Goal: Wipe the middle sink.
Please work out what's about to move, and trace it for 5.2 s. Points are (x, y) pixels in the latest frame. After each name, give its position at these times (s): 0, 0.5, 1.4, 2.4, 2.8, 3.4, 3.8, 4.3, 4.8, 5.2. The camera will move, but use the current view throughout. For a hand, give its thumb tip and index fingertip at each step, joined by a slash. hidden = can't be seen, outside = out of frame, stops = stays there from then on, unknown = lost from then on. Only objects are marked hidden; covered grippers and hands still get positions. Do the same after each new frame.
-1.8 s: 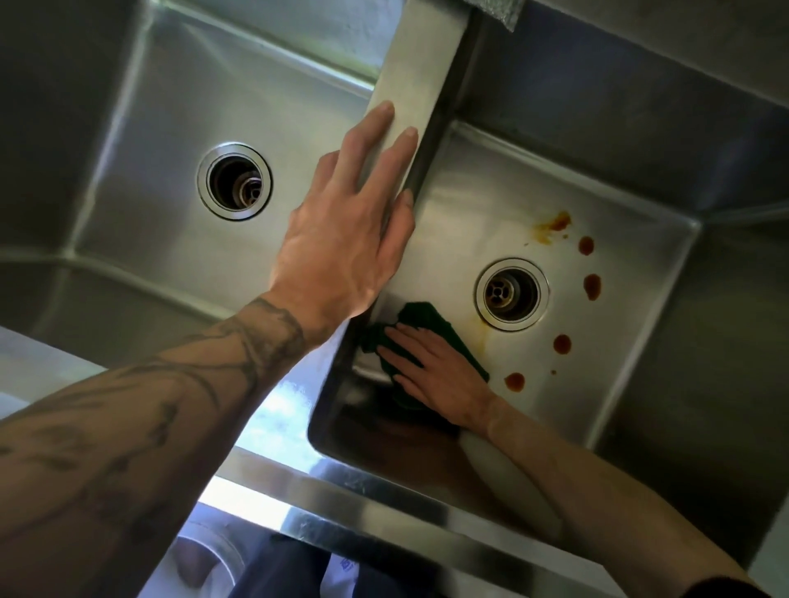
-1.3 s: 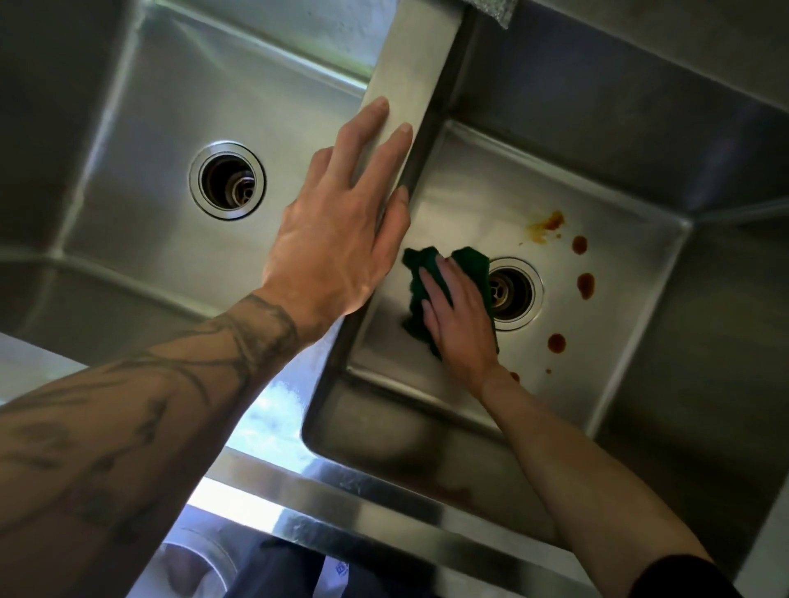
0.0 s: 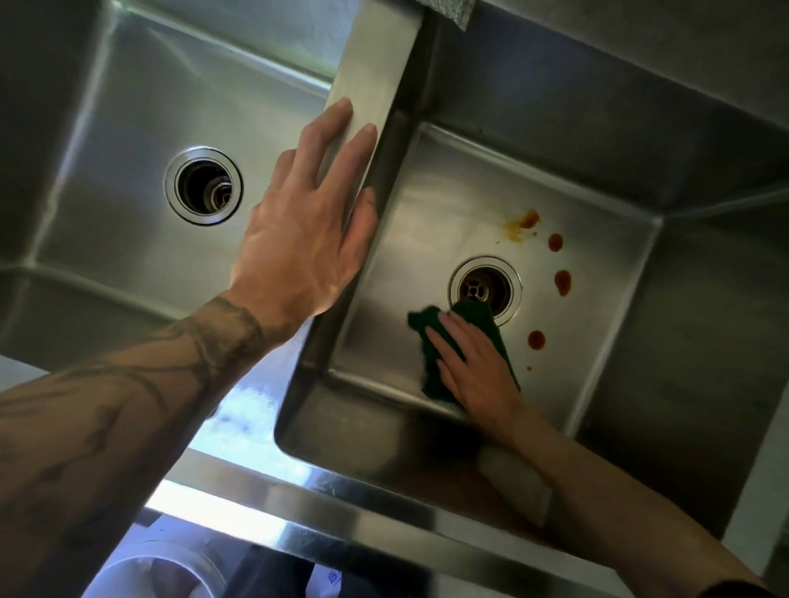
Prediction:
dark green cloth: (461, 345) (461, 335) (460, 356) (490, 352) (506, 355) (545, 340) (571, 335) (570, 302) (546, 296) (546, 296)
right hand: (443, 359)/(436, 324) (441, 342)/(438, 307) (434, 366)/(432, 334) (470, 359)/(473, 324) (479, 363)/(497, 324) (530, 338)/(549, 310) (558, 335)/(579, 309) (548, 292)/(579, 280) (529, 294)/(550, 273) (528, 289)/(552, 270)

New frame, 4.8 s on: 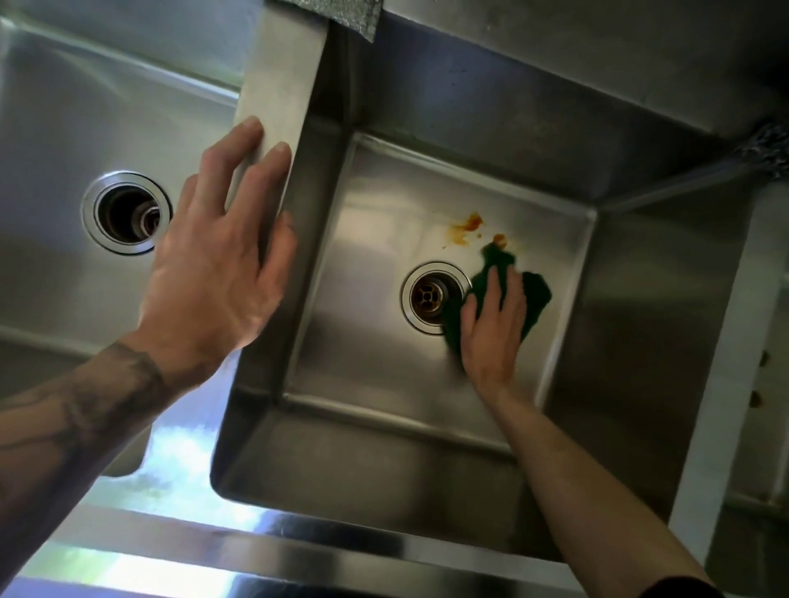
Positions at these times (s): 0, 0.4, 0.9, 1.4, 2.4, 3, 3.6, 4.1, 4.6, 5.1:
dark green cloth: (496, 296) (496, 296) (493, 285) (537, 270) (529, 265) (484, 340) (536, 252) (491, 225) (423, 247) (402, 259)
right hand: (479, 295)/(497, 272) (477, 291)/(499, 270) (470, 285)/(488, 259) (524, 262)/(541, 244) (514, 260)/(534, 244) (470, 342)/(476, 311) (528, 238)/(546, 226) (474, 217)/(492, 200) (403, 247)/(411, 219) (382, 268)/(384, 239)

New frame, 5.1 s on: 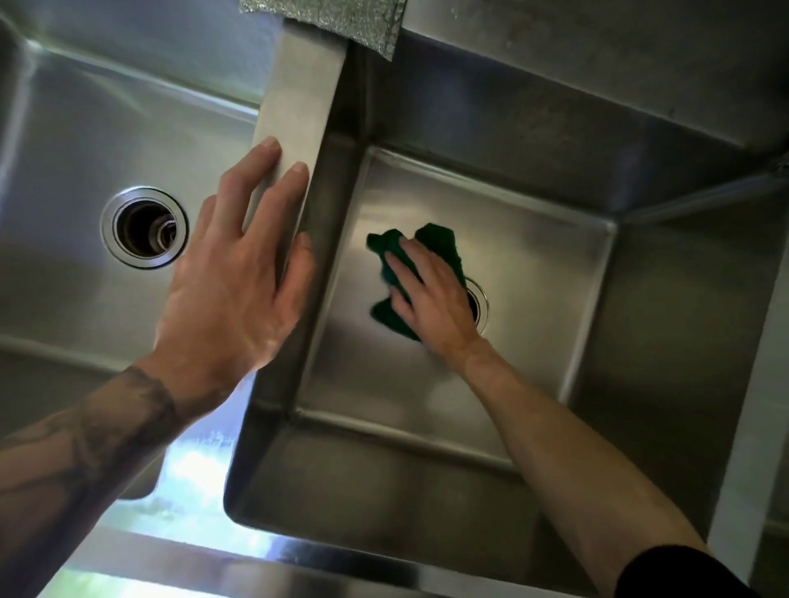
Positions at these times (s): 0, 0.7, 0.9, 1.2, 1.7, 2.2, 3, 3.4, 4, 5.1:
dark green cloth: (417, 274) (456, 320) (434, 330) (454, 306) (476, 287) (454, 242) (358, 197) (350, 178) (348, 147) (332, 204)
left hand: (299, 233)/(290, 174) (301, 233)/(288, 173) (299, 233)/(287, 175) (300, 232)/(288, 174) (300, 234)/(288, 176) (297, 233)/(290, 173) (295, 227)/(294, 174) (293, 228)/(294, 173) (288, 224)/(297, 166) (284, 223)/(293, 171)
right hand: (396, 283)/(398, 253) (448, 332)/(453, 305) (422, 330)/(432, 307) (443, 319)/(454, 287) (475, 292)/(500, 265) (458, 243)/(472, 218) (361, 178)/(376, 174) (372, 134)/(367, 146) (360, 113)/(362, 112) (339, 159)/(339, 150)

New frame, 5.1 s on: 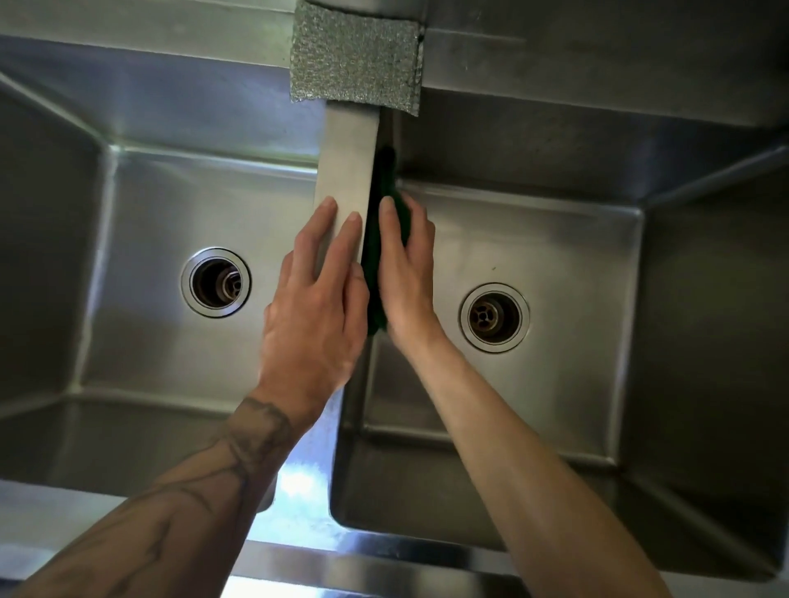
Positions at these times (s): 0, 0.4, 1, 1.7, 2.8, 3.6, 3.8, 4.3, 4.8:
dark green cloth: (382, 240) (380, 270) (380, 289) (374, 327) (362, 385) (359, 412) (362, 411) (372, 451) (397, 477)
left hand: (351, 266)/(350, 220) (348, 266)/(348, 220) (346, 262)/(347, 218) (354, 258)/(357, 219) (352, 262)/(353, 219) (354, 259)/(347, 219) (355, 265)/(348, 225) (310, 469)/(277, 428) (309, 489)/(275, 446)
right hand: (385, 203)/(382, 194) (380, 249)/(376, 232) (383, 262)/(376, 261) (378, 299)/(372, 289) (360, 342)/(356, 341) (367, 370)/(363, 364) (361, 375)/(365, 369) (353, 431)/(358, 410) (373, 467)/(362, 463)

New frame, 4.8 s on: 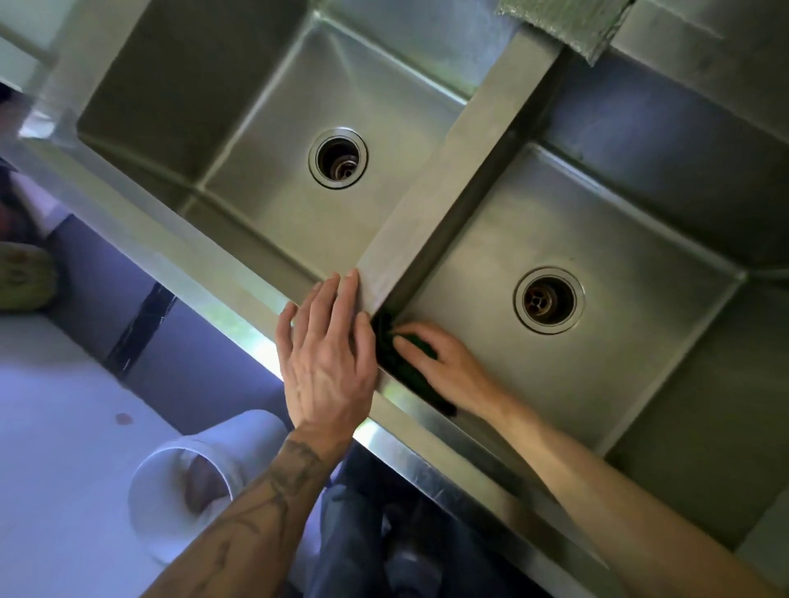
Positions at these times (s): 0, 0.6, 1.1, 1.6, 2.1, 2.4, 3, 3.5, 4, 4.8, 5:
dark green cloth: (409, 361) (419, 366) (438, 375) (465, 404) (477, 419) (479, 415) (499, 431) (517, 434) (523, 444) (541, 458) (570, 484)
left hand: (354, 314)/(343, 273) (354, 314)/(342, 274) (358, 312)/(342, 274) (395, 357)/(341, 324) (401, 360)/(361, 328) stops
right hand: (396, 342)/(388, 338) (405, 346)/(399, 341) (429, 360)/(423, 359) (462, 391)/(451, 385) (475, 411)/(460, 403) (480, 407)/(467, 401) (497, 417)/(484, 408) (505, 421)/(496, 413) (518, 429)/(508, 421) (534, 441)/(525, 436) (558, 466)/(546, 462)

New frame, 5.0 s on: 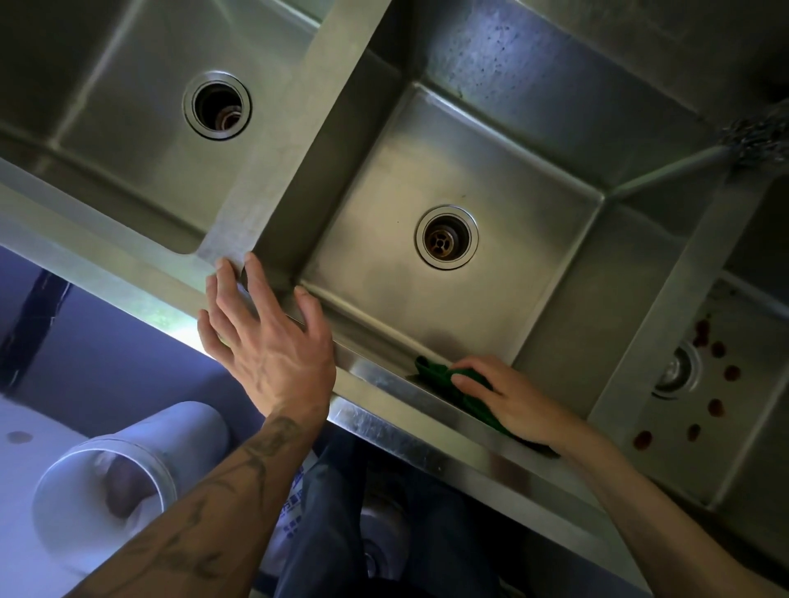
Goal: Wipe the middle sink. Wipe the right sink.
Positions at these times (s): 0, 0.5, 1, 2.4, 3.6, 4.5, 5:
dark green cloth: (466, 392) (376, 348) (405, 356) (531, 351) (549, 346) (575, 307) (611, 283)
left hand: (292, 294)/(241, 259) (289, 292)/(244, 261) (297, 293)/(249, 261) (545, 348)/(523, 340) (567, 317)/(544, 319) (594, 290)/(571, 291) (621, 273)/(603, 274)
right hand: (454, 378)/(446, 379) (367, 325)/(364, 330) (398, 335)/(401, 339) (657, 350)/(681, 340) stops

